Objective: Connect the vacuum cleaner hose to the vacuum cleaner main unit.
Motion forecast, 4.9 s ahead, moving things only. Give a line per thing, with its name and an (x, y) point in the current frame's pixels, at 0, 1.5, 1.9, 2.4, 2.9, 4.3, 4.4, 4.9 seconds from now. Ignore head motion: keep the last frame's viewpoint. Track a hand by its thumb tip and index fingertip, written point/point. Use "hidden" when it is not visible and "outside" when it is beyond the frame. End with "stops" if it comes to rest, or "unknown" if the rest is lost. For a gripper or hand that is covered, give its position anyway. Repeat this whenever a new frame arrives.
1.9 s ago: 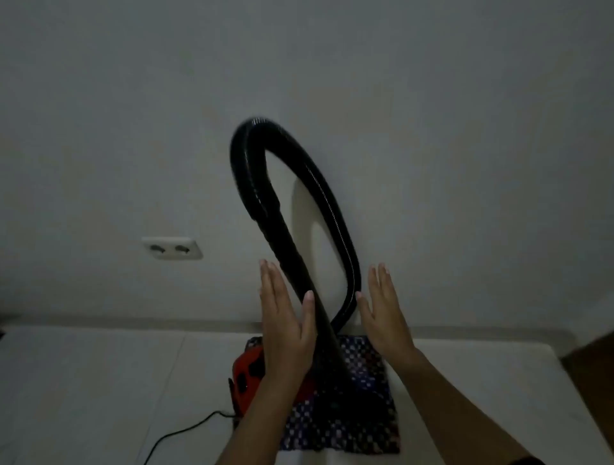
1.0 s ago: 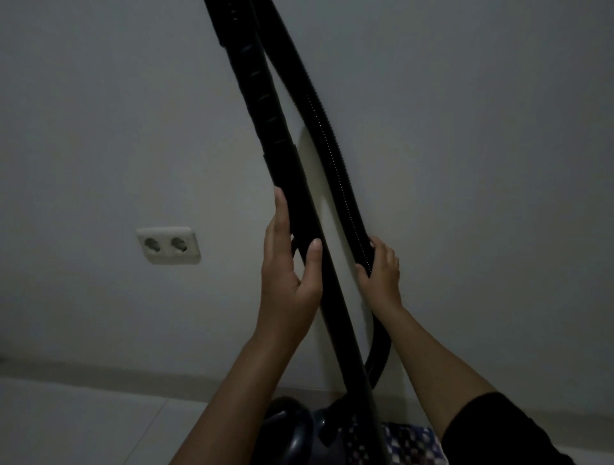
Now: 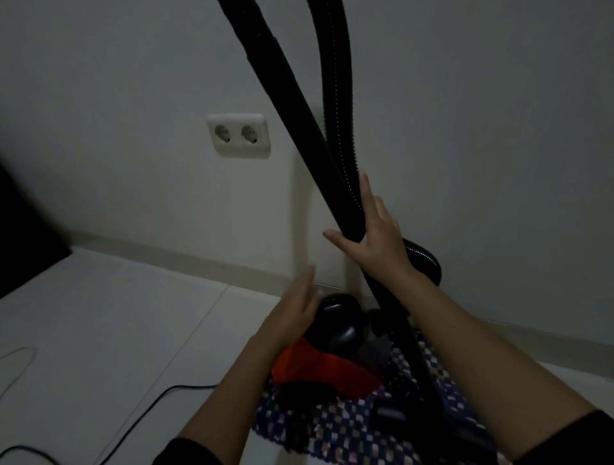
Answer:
red vacuum cleaner body: (324, 360) (99, 351) outside outside outside outside stops
black vacuum hose and wand with floor nozzle: (341, 206) outside outside outside outside outside outside outside
left hand: (322, 289)/(312, 262) (175, 282)/(213, 251) outside outside/(30, 460) outside outside outside outside
right hand: (323, 229)/(364, 168) outside outside outside outside/(17, 377) outside/(6, 389) outside/(5, 394) outside

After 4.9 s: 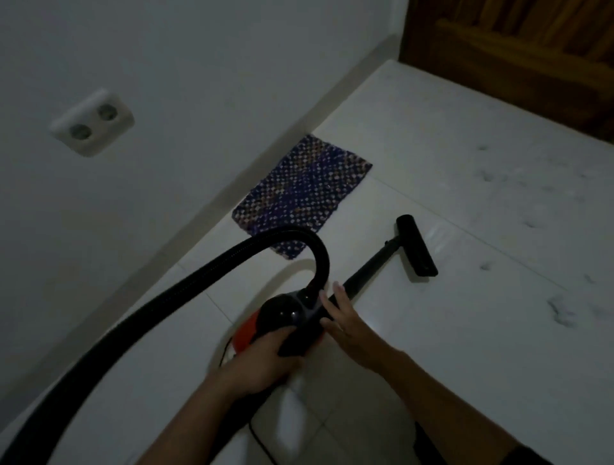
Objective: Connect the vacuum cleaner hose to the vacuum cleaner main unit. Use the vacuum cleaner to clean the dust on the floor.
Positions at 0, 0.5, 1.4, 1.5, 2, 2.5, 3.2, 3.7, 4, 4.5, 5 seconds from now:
black vacuum hose and wand with floor nozzle: (309, 329) (400, 339) (397, 322) (385, 326) (326, 339) (334, 331) (375, 302) (446, 262) (464, 243) (471, 187) (475, 152)
left hand: (302, 361)/(314, 340) (404, 385)/(403, 362) (407, 324)/(414, 321) (393, 330)/(401, 326) (318, 341)/(336, 346) (325, 332)/(339, 320) (380, 303)/(381, 290) (472, 249)/(451, 231) (489, 232)/(466, 217) (491, 167)/(477, 163) (493, 134)/(476, 134)
right hand: (317, 316)/(321, 289) (398, 310)/(399, 305) (395, 290)/(412, 290) (388, 291)/(406, 290) (333, 292)/(361, 295) (340, 293)/(355, 293) (376, 264)/(384, 259) (431, 231)/(438, 227) (450, 217)/(464, 215) (462, 173)/(477, 173) (463, 139)/(477, 139)

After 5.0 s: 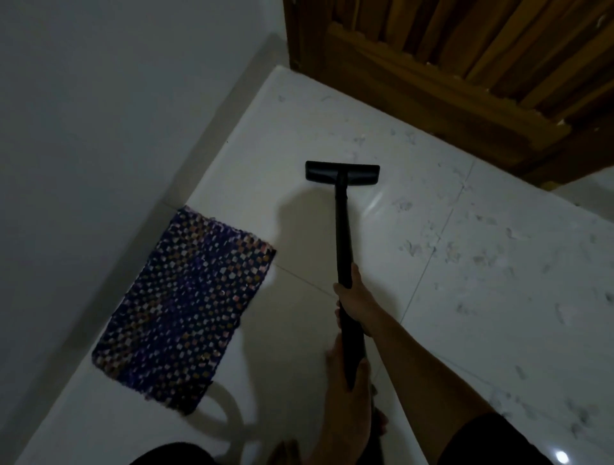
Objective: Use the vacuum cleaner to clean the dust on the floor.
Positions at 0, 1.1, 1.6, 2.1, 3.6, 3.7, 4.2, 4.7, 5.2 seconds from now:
black vacuum hose and wand with floor nozzle: (351, 337) (302, 182) (307, 218) (314, 244) (331, 231) (334, 238) (360, 237) (396, 226) (413, 237)
left hand: (365, 356)/(346, 326) (308, 177)/(296, 166) (313, 212)/(300, 199) (319, 242)/(306, 222) (336, 232)/(333, 212) (338, 241)/(335, 218) (366, 243)/(364, 221) (407, 226)/(402, 206) (428, 238)/(424, 220)
right hand: (335, 284)/(352, 261) (287, 152)/(297, 134) (297, 180)/(311, 164) (309, 200)/(328, 184) (334, 195)/(351, 182) (337, 201)/(356, 188) (363, 201)/(382, 187) (399, 188)/(416, 176) (417, 203)/(433, 193)

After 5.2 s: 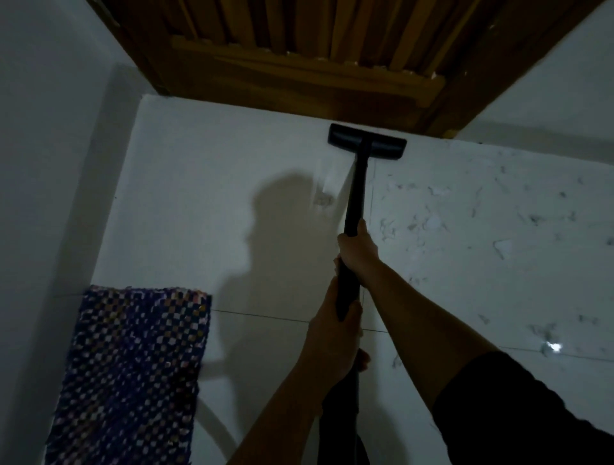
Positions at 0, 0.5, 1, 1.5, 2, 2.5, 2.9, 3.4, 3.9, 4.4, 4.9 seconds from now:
black vacuum hose and wand with floor nozzle: (347, 286) (358, 307) (328, 357) (318, 379) (315, 463) outside outside (438, 420) (491, 347) (515, 387) (509, 444)
left hand: (358, 299)/(351, 270) (370, 324)/(358, 293) (334, 386)/(330, 347) (326, 419)/(320, 373) outside outside outside outside/(457, 420) (536, 378)/(512, 353) (574, 423)/(539, 383) outside/(539, 447)
right hand: (345, 237)/(362, 215) (356, 256)/(374, 231) (326, 295)/(344, 266) (318, 314)/(340, 281) (322, 391)/(343, 353) (338, 455)/(359, 405) (368, 414)/(382, 367) (416, 347)/(430, 310) (472, 284)/(481, 256) (493, 324)/(498, 296) (492, 369)/(500, 339)

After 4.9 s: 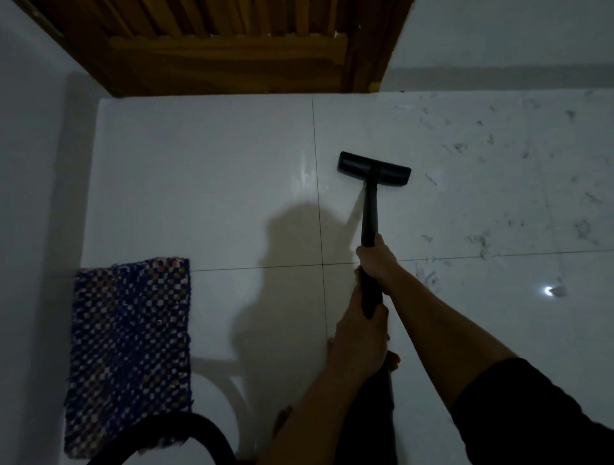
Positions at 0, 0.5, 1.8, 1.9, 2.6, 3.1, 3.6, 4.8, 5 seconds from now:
black vacuum hose and wand with floor nozzle: (370, 292) (331, 354) outside outside outside outside (427, 405) outside outside
left hand: (382, 296)/(376, 279) (334, 377)/(336, 353) outside outside outside outside (458, 438)/(440, 402) outside outside
right hand: (363, 251)/(374, 233) (327, 308)/(340, 283) (346, 436)/(361, 398) (341, 445)/(358, 405) outside/(340, 464) (365, 400)/(377, 363) (407, 349)/(414, 319) outside outside

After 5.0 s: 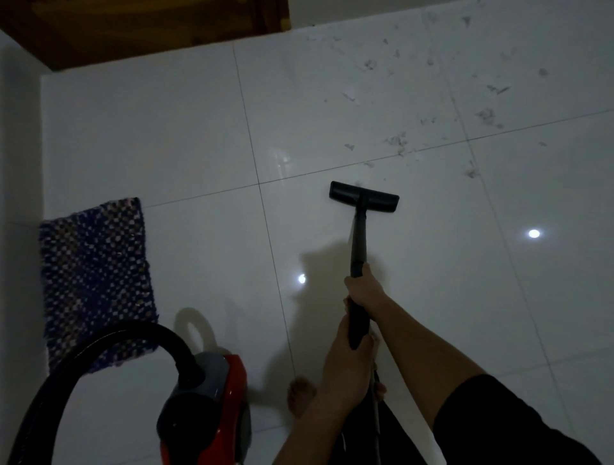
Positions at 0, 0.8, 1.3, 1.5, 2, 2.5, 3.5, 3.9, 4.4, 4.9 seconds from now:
black vacuum hose and wand with floor nozzle: (358, 321) (403, 239) (403, 256) (386, 272) (354, 268) (376, 206) (347, 92) (342, 63) (325, 59) (309, 74)
left hand: (371, 332)/(359, 304) (419, 236)/(411, 222) (420, 252)/(413, 240) (400, 274)/(390, 255) (365, 271)/(357, 254) (390, 199)/(383, 188) (353, 70)/(347, 67) (347, 41)/(337, 42) (332, 37)/(322, 41) (315, 54)/(305, 55)
right hand: (348, 280)/(364, 260) (389, 216)/(401, 199) (390, 229)/(400, 217) (375, 241)/(388, 227) (342, 238)/(356, 217) (360, 186)/(372, 167) (335, 82)/(347, 69) (330, 55)/(339, 42) (314, 50)/(322, 38) (297, 65)/(305, 53)

